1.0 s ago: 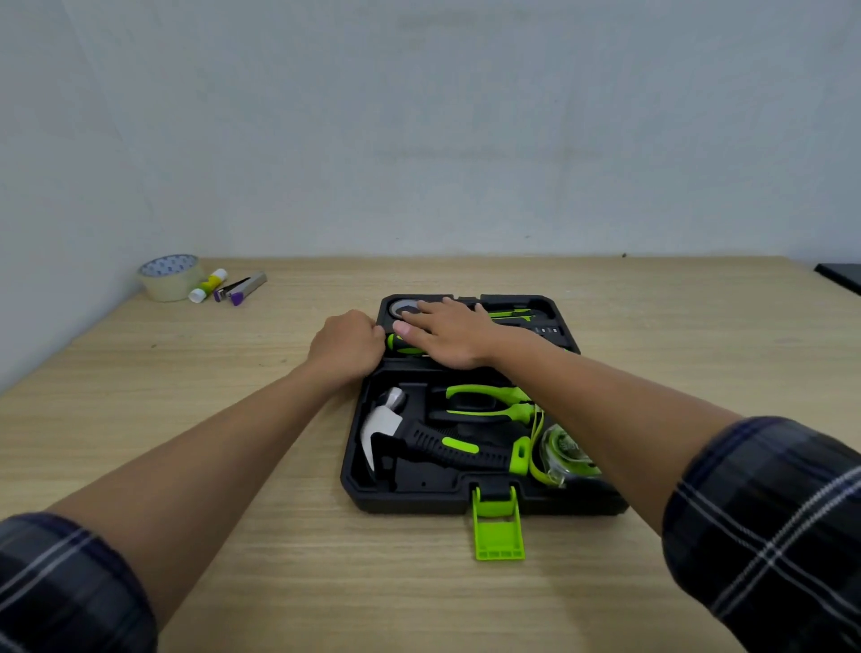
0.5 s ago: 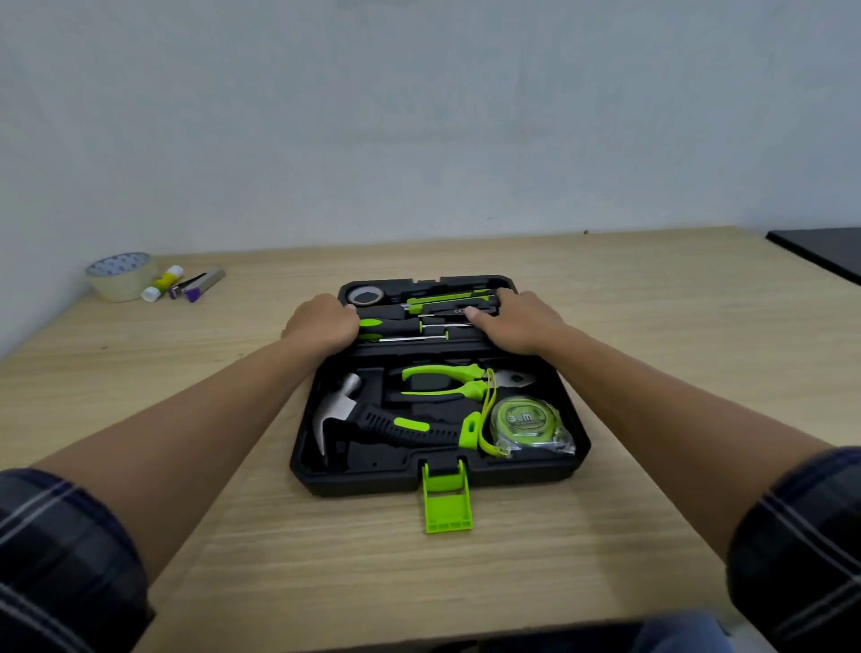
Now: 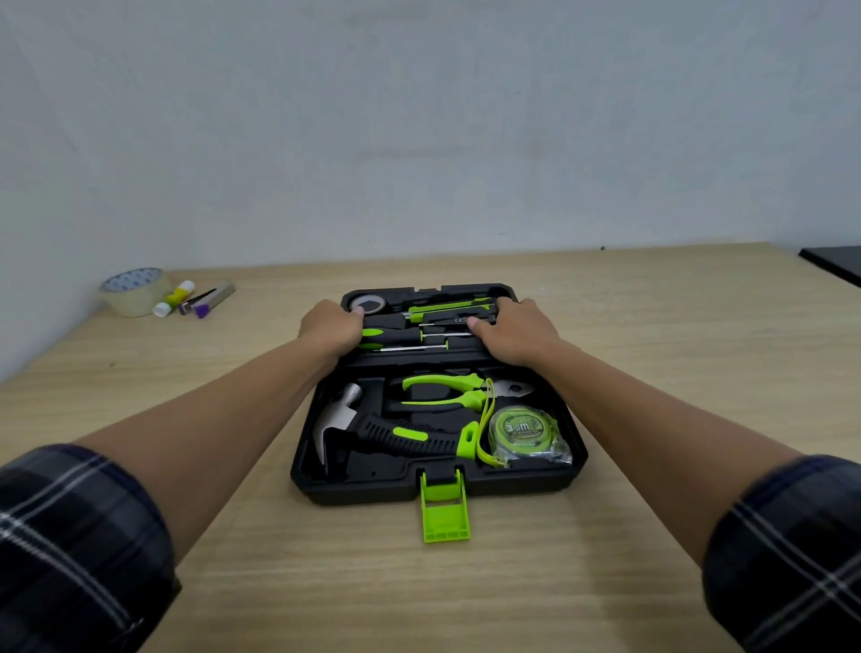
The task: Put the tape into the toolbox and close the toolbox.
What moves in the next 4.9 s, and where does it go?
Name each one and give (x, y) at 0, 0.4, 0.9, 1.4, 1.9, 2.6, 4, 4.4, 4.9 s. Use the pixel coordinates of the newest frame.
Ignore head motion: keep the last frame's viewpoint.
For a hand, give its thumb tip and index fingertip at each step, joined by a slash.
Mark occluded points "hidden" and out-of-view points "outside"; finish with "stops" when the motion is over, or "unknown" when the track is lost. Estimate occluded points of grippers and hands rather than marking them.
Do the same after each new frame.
black toolbox with green latch: (436, 385) (433, 364) (433, 346) (434, 363) (437, 399) (430, 415) (437, 424) (434, 430) (432, 423)
left hand: (359, 307)/(346, 329) (364, 295)/(354, 303) (357, 265)/(351, 262) (334, 301)/(312, 263) (303, 394)/(333, 352) (307, 448)/(334, 380) (391, 465)/(382, 391) stops
right hand: (469, 315)/(498, 310) (465, 299)/(493, 295) (489, 270)/(498, 271) (512, 299)/(542, 269) (560, 387)/(537, 334) (502, 367)/(484, 343) (406, 496)/(467, 485) (438, 436)/(486, 430) (437, 427)/(448, 375)

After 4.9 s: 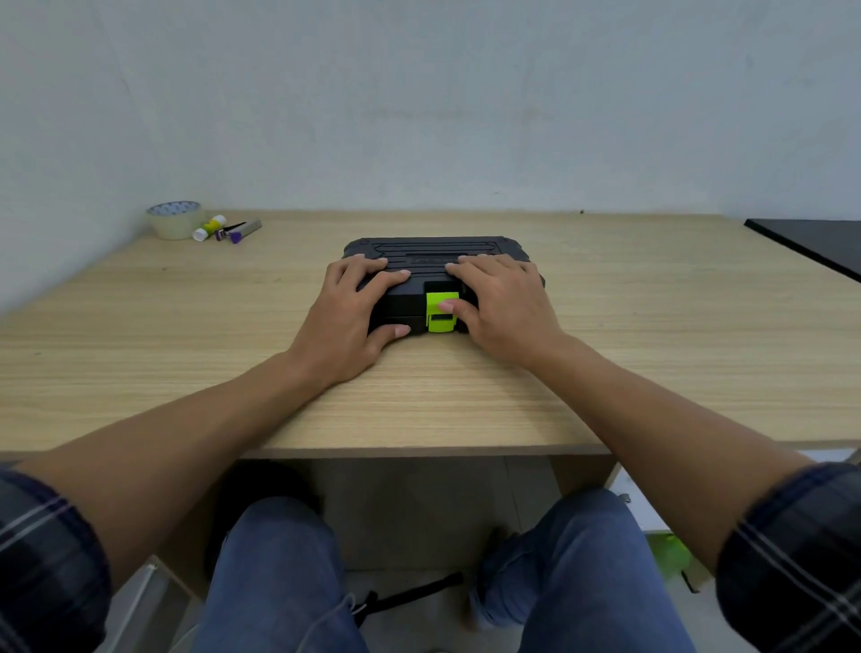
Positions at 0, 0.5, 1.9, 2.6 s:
black toolbox with green latch: (440, 283) (439, 281) (495, 228) (523, 203)
left hand: (405, 328)/(399, 273) (406, 327)/(399, 272) (474, 263)/(452, 210) (510, 231)/(488, 188)
right hand: (442, 296)/(451, 264) (443, 293)/(451, 265) (505, 250)/(545, 213) (535, 221)/(565, 189)

